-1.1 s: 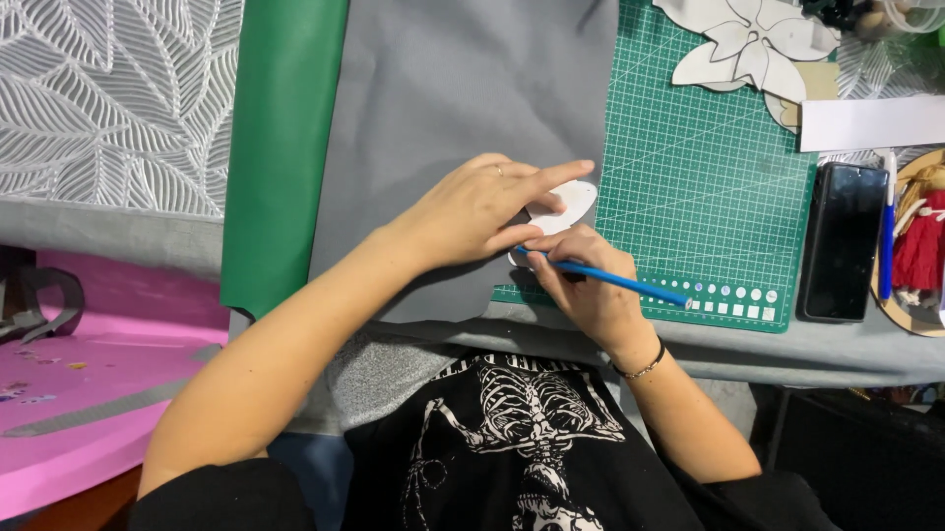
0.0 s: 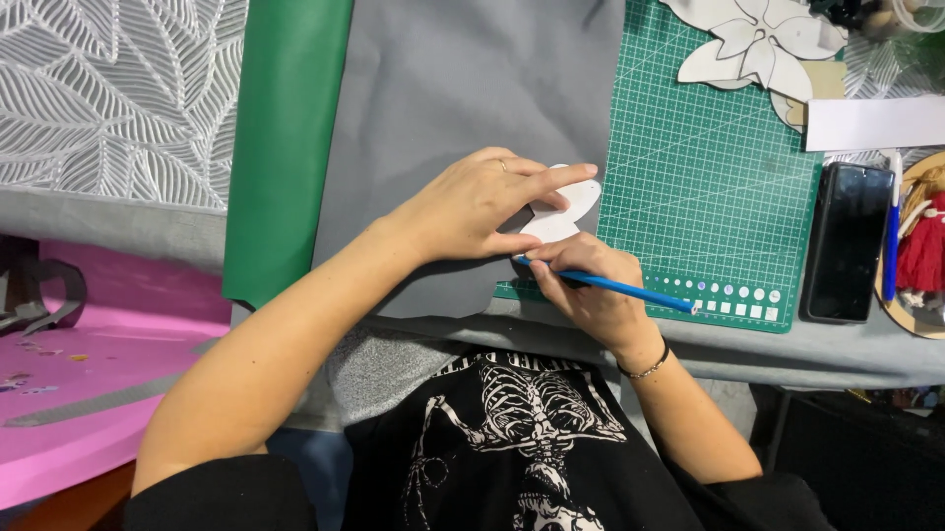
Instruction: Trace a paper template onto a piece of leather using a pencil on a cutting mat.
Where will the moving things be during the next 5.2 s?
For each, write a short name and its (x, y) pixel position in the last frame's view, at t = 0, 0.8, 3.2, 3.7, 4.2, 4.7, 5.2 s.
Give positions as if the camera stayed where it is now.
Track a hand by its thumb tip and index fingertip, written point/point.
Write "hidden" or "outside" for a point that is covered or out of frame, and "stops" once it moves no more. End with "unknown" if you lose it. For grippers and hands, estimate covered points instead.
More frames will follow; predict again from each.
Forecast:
blue pencil: (608, 283) (607, 288) hidden hidden hidden (647, 103) (675, 64)
white butterfly-shaped paper template: (558, 215) (557, 215) (560, 217) (551, 206) (298, 221) (314, 188) (347, 143)
gray leather sheet: (471, 133) (471, 133) (471, 133) (471, 133) (471, 133) (480, 161) (505, 143)
green leather sheet: (285, 145) (285, 145) (285, 145) (285, 145) (285, 145) (294, 122) (321, 135)
left hand: (539, 246)/(592, 166) (535, 250)/(588, 169) (552, 244)/(552, 159) (548, 229)/(533, 210) (305, 226)/(281, 206) (305, 180)/(292, 162) (336, 135)/(320, 145)

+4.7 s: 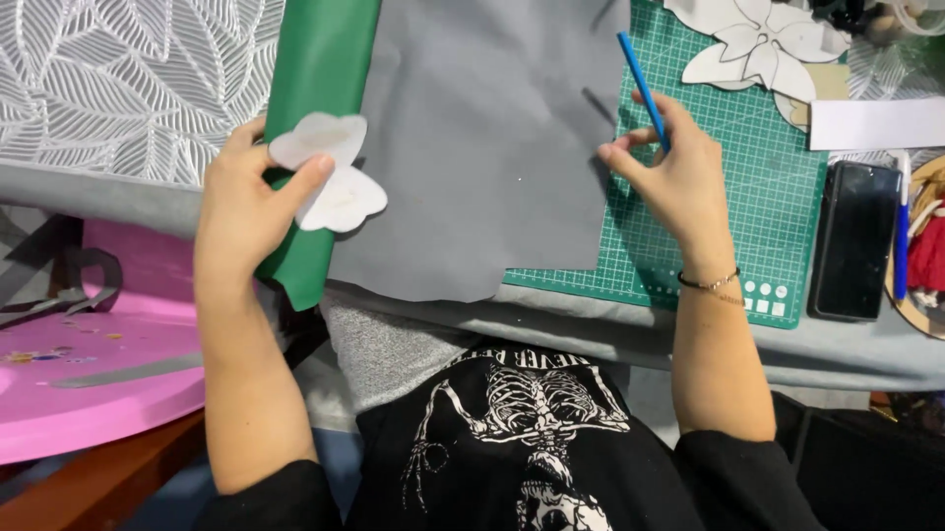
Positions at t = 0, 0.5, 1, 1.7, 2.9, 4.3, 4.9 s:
blue pencil: (645, 96) (673, 60) (691, 85) (642, 179) (529, 219) (539, 223) (534, 214)
white butterfly-shaped paper template: (331, 173) (362, 132) (488, 163) (500, 216) stops
gray leather sheet: (484, 145) (507, 127) (510, 119) stops
green leather sheet: (314, 106) (339, 118) (346, 123) stops
left hand: (323, 164)/(312, 148) (353, 123)/(338, 134) (483, 160)/(470, 164) (500, 218)/(457, 221) (497, 216)/(462, 216) (497, 209)/(474, 198) (499, 211)/(473, 187)
right hand: (605, 145)/(632, 97) (635, 109)/(659, 75) (655, 119)/(667, 103) (614, 208)/(628, 184) (522, 259)/(528, 199) (525, 278)/(556, 176) (524, 258)/(549, 171)

